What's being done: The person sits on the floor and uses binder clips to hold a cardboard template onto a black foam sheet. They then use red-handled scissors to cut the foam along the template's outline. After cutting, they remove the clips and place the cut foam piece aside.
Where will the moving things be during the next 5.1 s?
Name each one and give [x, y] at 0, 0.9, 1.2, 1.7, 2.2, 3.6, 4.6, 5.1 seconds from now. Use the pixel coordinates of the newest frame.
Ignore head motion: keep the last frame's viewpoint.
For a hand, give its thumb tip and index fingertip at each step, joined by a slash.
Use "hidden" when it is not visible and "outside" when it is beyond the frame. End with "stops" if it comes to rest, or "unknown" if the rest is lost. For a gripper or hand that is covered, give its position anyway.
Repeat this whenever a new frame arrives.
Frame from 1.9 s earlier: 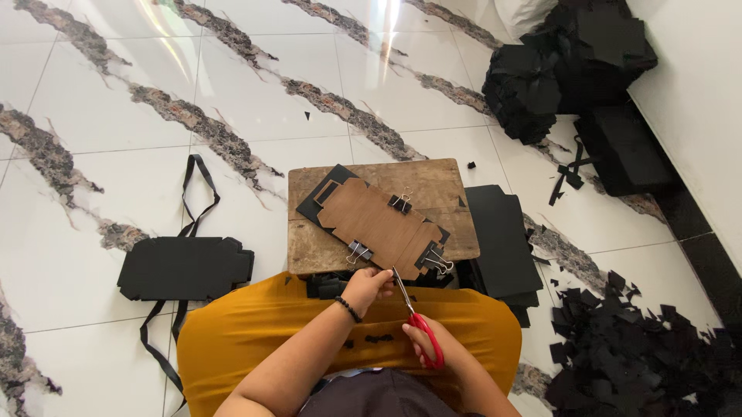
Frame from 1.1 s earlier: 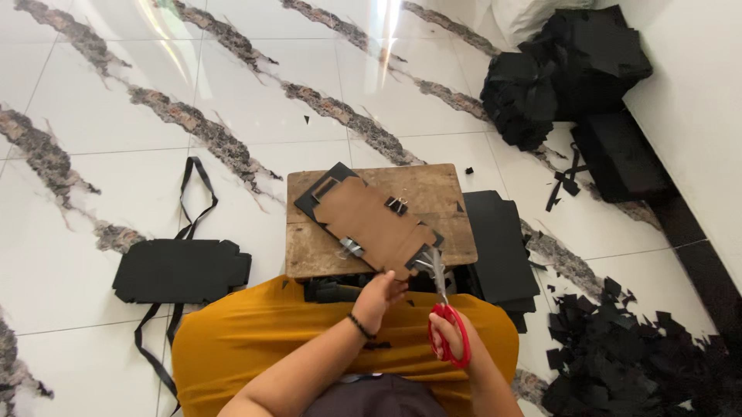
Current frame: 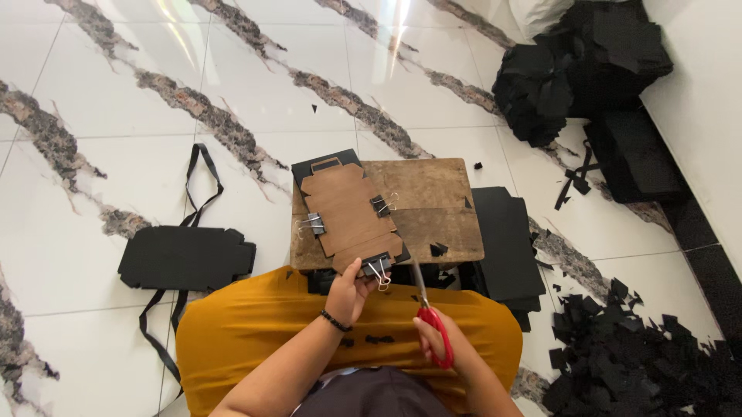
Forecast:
red-handled scissors: [428, 316] [419, 307] [430, 314] [411, 320] [423, 322] [411, 314] [397, 313] [399, 312]
brown cardboard template: [350, 215] [356, 227] [349, 213] [372, 221] [369, 224] [365, 226] [363, 213] [364, 213]
black foam sheet: [349, 212] [355, 224] [348, 210] [374, 218] [371, 221] [368, 224] [364, 210] [365, 209]
left hand: [359, 260]/[371, 254] [374, 275]/[381, 270] [339, 254]/[349, 255] [334, 239]/[338, 247] [335, 249]/[342, 255] [322, 239]/[324, 247] [333, 243]/[340, 248] [334, 244]/[341, 247]
right hand: [416, 319]/[418, 329] [407, 305]/[408, 314] [419, 320]/[419, 325] [401, 332]/[416, 329] [409, 327]/[413, 341] [400, 325]/[412, 327] [385, 314]/[386, 323] [387, 315]/[389, 325]

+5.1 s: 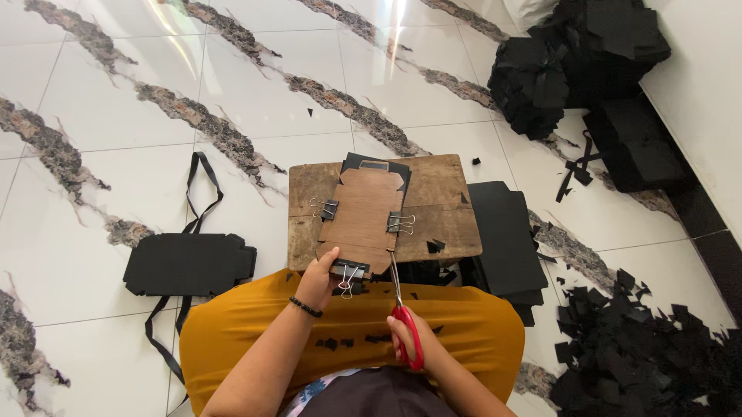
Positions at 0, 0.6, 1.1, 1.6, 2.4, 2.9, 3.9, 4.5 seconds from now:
red-handled scissors: [402, 315] [422, 303] [431, 286] [436, 304] [409, 332] [408, 323] [434, 321] [417, 327]
brown cardboard template: [364, 217] [366, 217] [369, 222] [360, 240] [357, 239] [350, 244] [346, 226] [376, 214]
black foam sheet: [365, 213] [367, 214] [370, 219] [366, 240] [363, 240] [355, 244] [351, 228] [378, 220]
left hand: [336, 249]/[343, 252] [339, 249]/[347, 252] [340, 254]/[342, 262] [362, 285]/[357, 293] [381, 252]/[399, 249] [379, 254]/[395, 253] [369, 247]/[379, 251] [379, 269]/[377, 255]
right hand: [390, 317]/[393, 328] [405, 301]/[404, 303] [410, 290]/[416, 288] [421, 303]/[419, 312] [394, 334]/[398, 342] [395, 327]/[398, 330] [418, 321]/[425, 341] [404, 334]/[411, 343]

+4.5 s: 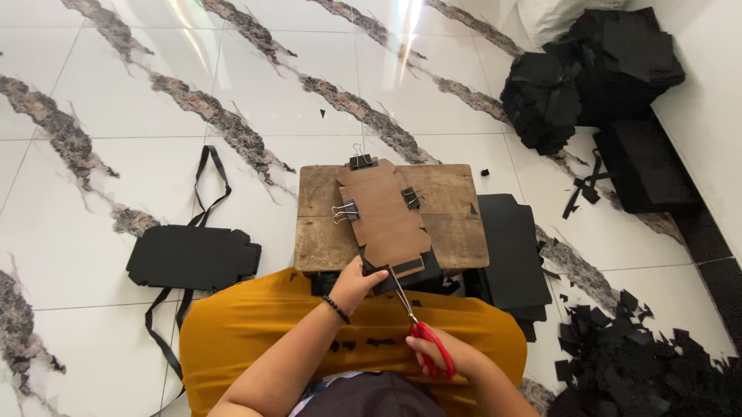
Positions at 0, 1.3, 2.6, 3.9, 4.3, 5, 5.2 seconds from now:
red-handled scissors: [420, 331] [405, 318] [422, 331] [417, 325] [444, 325] [421, 331] [420, 329]
brown cardboard template: [384, 215] [385, 229] [405, 224] [401, 225] [403, 225] [379, 221] [381, 222]
black foam sheet: [386, 221] [388, 234] [409, 227] [404, 229] [407, 228] [381, 226] [382, 227]
left hand: [385, 271]/[383, 257] [369, 283]/[371, 296] [400, 267]/[400, 271] [396, 270]/[397, 275] [414, 283]/[418, 289] [394, 275]/[393, 267] [396, 278]/[395, 271]
right hand: [407, 337]/[413, 346] [393, 327]/[402, 331] [408, 333]/[413, 341] [404, 327]/[408, 334] [431, 324]/[436, 341] [407, 334]/[409, 347] [406, 329]/[405, 339]

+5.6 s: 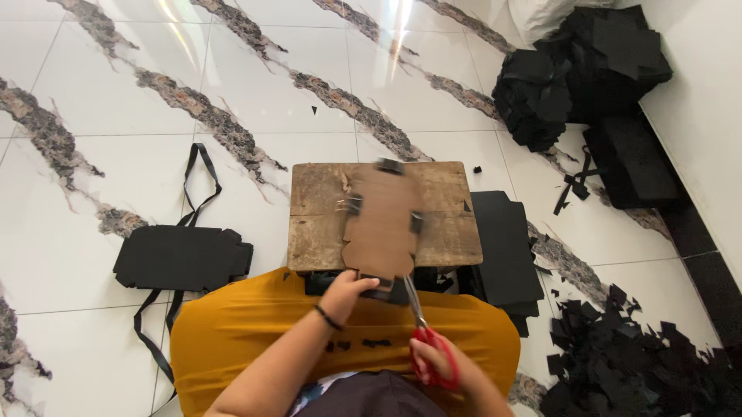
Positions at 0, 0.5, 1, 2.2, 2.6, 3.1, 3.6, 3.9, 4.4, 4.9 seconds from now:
red-handled scissors: [425, 336] [405, 325] [401, 323] [413, 303] [431, 302] [427, 306] [429, 305] [428, 311] [430, 309] [439, 304]
brown cardboard template: [380, 225] [386, 227] [384, 226] [357, 220] [360, 217] [363, 217] [359, 212] [362, 218] [368, 223] [362, 220]
black foam sheet: [380, 229] [383, 231] [380, 230] [359, 224] [361, 221] [363, 220] [358, 215] [360, 221] [365, 227] [360, 223]
left hand: [375, 278]/[380, 275] [358, 282]/[357, 275] [356, 282]/[355, 272] [373, 273]/[379, 270] [356, 268]/[361, 265] [349, 271]/[353, 265] [341, 263]/[347, 262] [319, 253]/[326, 250] stops
right hand: [412, 340]/[418, 352] [400, 336]/[408, 339] [396, 332]/[404, 332] [393, 297]/[390, 294] [407, 304]/[409, 309] [406, 312]/[409, 317] [408, 310]/[413, 315] [408, 323]/[418, 322] [409, 323]/[424, 322] [417, 315]/[428, 316]

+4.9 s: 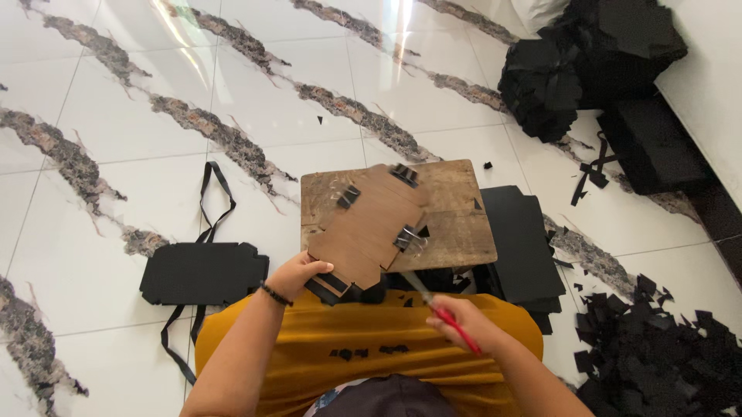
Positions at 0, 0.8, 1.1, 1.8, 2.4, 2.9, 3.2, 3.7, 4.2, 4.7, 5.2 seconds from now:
red-handled scissors: [442, 312] [430, 308] [405, 309] [405, 307] [449, 268] [468, 237] stops
brown cardboard template: [368, 229] [329, 233] [309, 253] [303, 254] [338, 250] [366, 266] [368, 271] [369, 307] [370, 307] [369, 249] [373, 234]
black foam sheet: [365, 233] [332, 235] [313, 254] [307, 255] [341, 252] [368, 270] [369, 275] [366, 311] [363, 266] [326, 240] [243, 238]
black binder clip: [405, 175] [405, 175] [405, 175] [405, 175] [405, 175] [405, 175] [405, 175] [406, 194] [407, 212] [427, 206] [427, 206]
black binder clip: [406, 239] [406, 239] [406, 239] [406, 239] [406, 239] [406, 239] [438, 206] [420, 187] stops
left hand: [330, 266]/[338, 265] [378, 267]/[392, 264] [378, 268]/[390, 267] [375, 272]/[390, 274] [374, 286]/[382, 286] [366, 295]/[367, 289] [360, 301]/[363, 294] [348, 327]/[351, 308] [347, 314]/[340, 306] [349, 259]/[351, 272] [231, 251]/[232, 257]
right hand: [427, 322]/[438, 322] [413, 308]/[412, 304] [389, 310]/[391, 310] [391, 306]/[392, 308] [440, 277]/[460, 269] [431, 230]/[434, 226] [441, 203]/[441, 204] [410, 240]/[394, 222] [410, 203]/[411, 206] [394, 231]/[394, 219] [375, 263]/[367, 242]

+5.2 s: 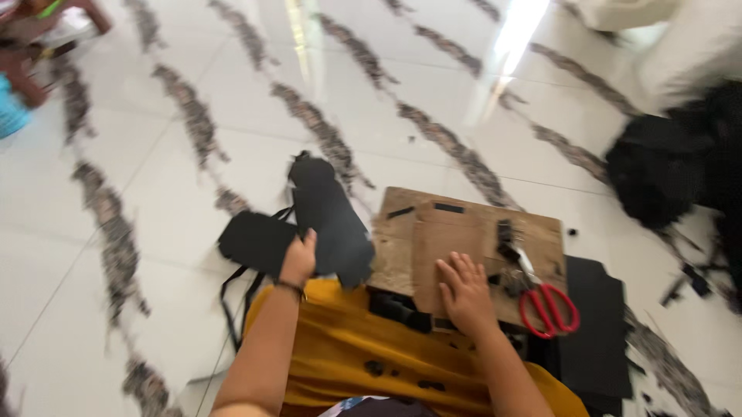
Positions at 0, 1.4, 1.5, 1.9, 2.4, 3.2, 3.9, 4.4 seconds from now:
black foam sheet: [330, 222] [278, 241] [284, 239] [301, 242] stops
black foam sheet: [595, 319] [595, 319] [595, 319] [595, 319] [594, 300] [603, 302] [623, 307] [643, 299]
left hand: [311, 231]/[308, 235] [276, 252]/[245, 267] [276, 251]/[241, 264] [285, 238]/[252, 220] [425, 252]/[423, 216] [426, 256]/[425, 225] stops
right hand: [442, 284]/[440, 261] [445, 280]/[443, 257] [448, 278]/[448, 256] [595, 307]/[598, 309] [559, 321]/[565, 324] [564, 332]/[569, 323] [585, 326]/[585, 326] [610, 340]/[619, 306]

